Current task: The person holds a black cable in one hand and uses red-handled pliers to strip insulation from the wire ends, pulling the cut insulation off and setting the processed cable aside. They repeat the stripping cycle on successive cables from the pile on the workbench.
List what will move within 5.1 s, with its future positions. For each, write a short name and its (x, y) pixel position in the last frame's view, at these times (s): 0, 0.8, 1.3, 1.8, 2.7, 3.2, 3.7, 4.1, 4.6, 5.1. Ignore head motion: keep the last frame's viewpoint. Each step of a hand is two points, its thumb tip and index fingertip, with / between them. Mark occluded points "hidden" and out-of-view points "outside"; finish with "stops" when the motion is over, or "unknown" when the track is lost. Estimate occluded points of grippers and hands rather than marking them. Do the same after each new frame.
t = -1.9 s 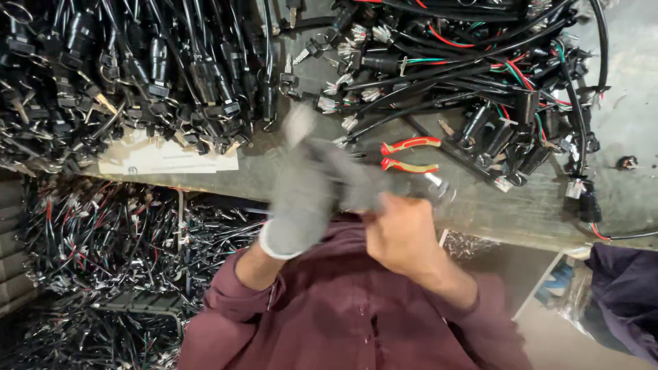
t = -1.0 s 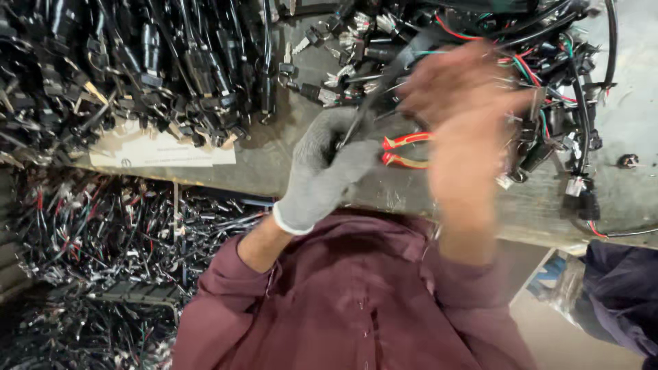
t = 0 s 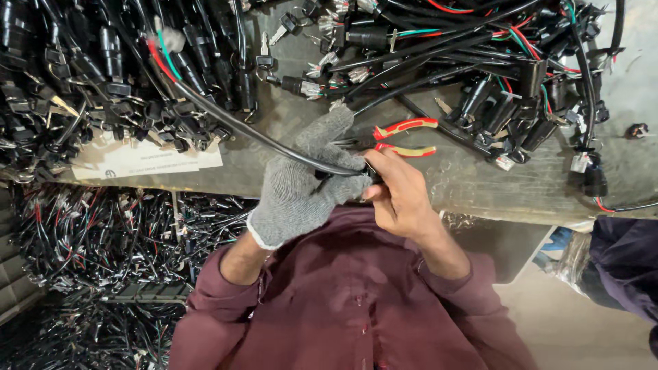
red-handled pliers: (391, 138) (391, 138) (391, 138) (418, 136) (387, 181) (393, 187) (393, 186) (390, 187) (385, 150) (398, 136)
black cable with key switch: (272, 146) (285, 152) (361, 81) (385, 94) (410, 110) (426, 124) (441, 122) (453, 197) (349, 103) hidden
left hand: (356, 186)/(343, 148) (373, 226)/(382, 199) (365, 162)/(366, 125) (347, 178)/(360, 165) (371, 200)/(355, 146) (373, 205)/(363, 152) (359, 190)/(364, 150) (378, 245)/(402, 189) (296, 161)/(287, 107) (313, 76)/(286, 19)
right hand: (372, 183)/(364, 155) (381, 209)/(346, 176) (391, 151)/(392, 125) (410, 149)/(417, 130) (376, 189)/(378, 156) (382, 186)/(384, 166) (376, 194)/(398, 176) (364, 194)/(384, 180) (361, 166)/(393, 133) outside

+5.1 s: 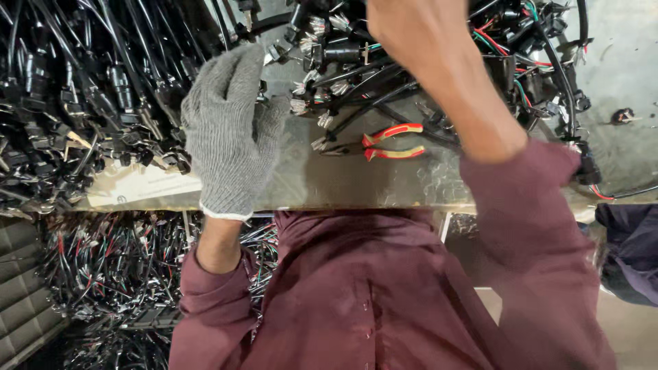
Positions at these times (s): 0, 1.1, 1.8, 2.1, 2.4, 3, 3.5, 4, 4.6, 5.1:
black cable with key switch: hidden (337, 183) (435, 229) (309, 127) (304, 195) (272, 169) (319, 123) (305, 179) (380, 112) (419, 133)
left hand: (292, 92)/(261, 44) (304, 175)/(319, 168) (403, 253)/(412, 223) (335, 166)/(341, 160) (358, 181)/(347, 166) (354, 195)/(341, 140) (374, 213)/(381, 165) (369, 223)/(369, 209) (360, 203)/(354, 153) (342, 212)/(344, 173)
right hand: (376, 6)/(384, 11) (357, 185)/(371, 183) (622, 212)/(561, 210) (361, 179)/(344, 148) (367, 168)/(384, 136) (380, 191)/(362, 164) (368, 198)/(352, 190) (369, 222)/(334, 195) (379, 157)/(377, 138) (375, 185)/(365, 176)

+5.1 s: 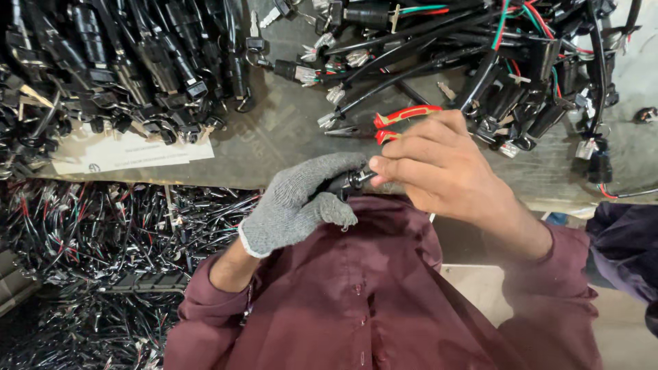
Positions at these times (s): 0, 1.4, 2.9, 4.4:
red-handled pliers: (386, 125) (386, 125) (386, 125) (377, 169)
black cable with key switch: (442, 121) (436, 137) (418, 132) (404, 114)
left hand: (348, 202)/(352, 158) (337, 190)/(345, 160) (342, 187)/(346, 159) (347, 210)/(338, 147)
right hand: (384, 175)/(376, 165) (385, 173)/(389, 162) (368, 175)/(353, 168) (353, 171)/(366, 148)

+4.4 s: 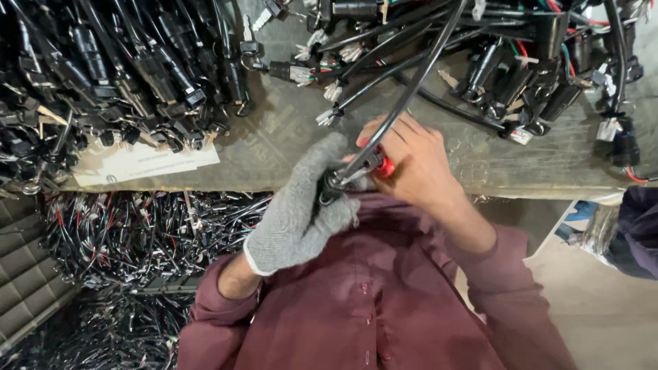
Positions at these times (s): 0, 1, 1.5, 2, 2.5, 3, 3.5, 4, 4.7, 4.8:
red-handled pliers: (378, 164) (377, 179) (371, 158) (389, 122) stops
black cable with key switch: (401, 106) (412, 114) (405, 103) (217, 29) hidden hidden hidden hidden hidden hidden
black cable with key switch: hidden hidden hidden hidden (438, 80) (341, 190) (501, 251) (427, 116) (282, 187) (268, 195)
left hand: (348, 208)/(336, 144) (355, 212)/(350, 153) (337, 183)/(322, 131) (289, 105)/(255, 59) (393, 198)/(388, 154) (320, 175)/(318, 146) (447, 269)/(463, 247) (380, 156)/(372, 150) (339, 182)/(321, 164) (357, 186)/(344, 164)
right hand: (356, 168)/(367, 144) (364, 184)/(373, 162) (362, 166)/(369, 139) outside (464, 95)/(434, 62) (362, 211)/(372, 195) unknown

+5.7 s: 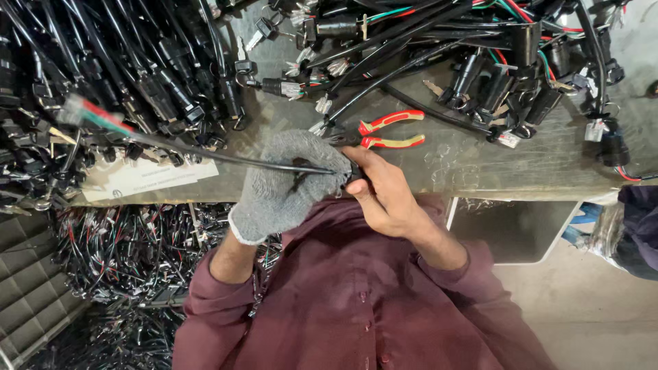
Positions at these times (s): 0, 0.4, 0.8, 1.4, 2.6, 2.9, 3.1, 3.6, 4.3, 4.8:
red-handled pliers: (378, 132) (378, 132) (378, 132) (378, 132) (378, 132) (374, 135) (428, 154) (381, 170) (386, 182) (375, 180)
black cable with key switch: (247, 162) (239, 162) (254, 140) (241, 140) (312, 89) (343, 88) (369, 98) (402, 110) stops
left hand: (334, 183)/(333, 167) (329, 181)/(323, 165) (325, 170)/(307, 144) (346, 187)/(319, 156) (325, 166)/(330, 138) (337, 174)/(338, 158) (349, 192)/(353, 159) (351, 205)/(339, 144) (339, 191)/(338, 150) (361, 213)/(352, 154)
right hand: (347, 181)/(344, 150) (341, 182)/(336, 152) (339, 178)/(341, 147) (359, 180)/(343, 170) (348, 180)/(370, 125) (367, 158)/(384, 127) (372, 166)/(376, 159) (350, 162)/(379, 144) (378, 189)/(390, 169) (359, 185)/(368, 164)

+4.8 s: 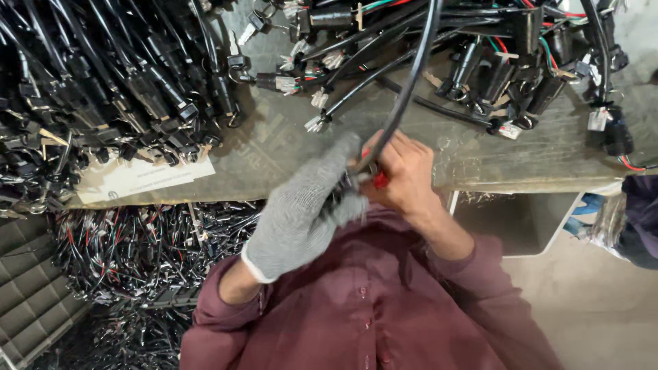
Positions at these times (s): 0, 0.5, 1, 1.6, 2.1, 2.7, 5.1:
red-handled pliers: (374, 173) (364, 160) (379, 126) stops
black cable with key switch: (403, 103) (393, 93) hidden hidden hidden hidden hidden
bundle of aligned black key-switch cables: (103, 84) (103, 84) (103, 84) (19, 127) outside (52, 91) (52, 91)
left hand: (360, 206)/(350, 145) (332, 174)/(323, 126) (120, 74)/(35, 38) (210, 69)/(190, 29) (111, 60)/(93, 34) (294, 148)/(285, 121) (335, 196)/(358, 175)
right hand: (358, 178)/(366, 156) (358, 166)/(363, 145) (347, 84)/(383, 28) outside (367, 1)/outside (400, 22)/outside (363, 189)/(363, 162)

